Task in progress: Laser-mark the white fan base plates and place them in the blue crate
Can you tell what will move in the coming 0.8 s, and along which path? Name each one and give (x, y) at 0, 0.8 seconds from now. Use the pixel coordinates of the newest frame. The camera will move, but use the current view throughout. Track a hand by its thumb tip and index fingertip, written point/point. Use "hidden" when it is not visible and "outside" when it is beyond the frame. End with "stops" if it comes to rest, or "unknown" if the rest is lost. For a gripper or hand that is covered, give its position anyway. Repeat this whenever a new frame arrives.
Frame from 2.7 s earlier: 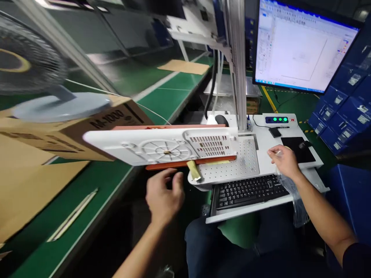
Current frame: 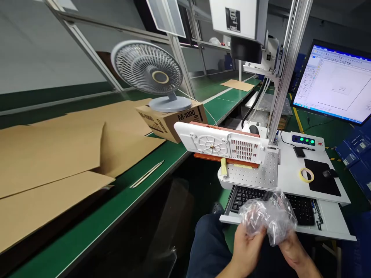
clear plastic bag: (268, 217) (282, 216)
left hand: (263, 222)/(260, 214) (272, 227)/(272, 208)

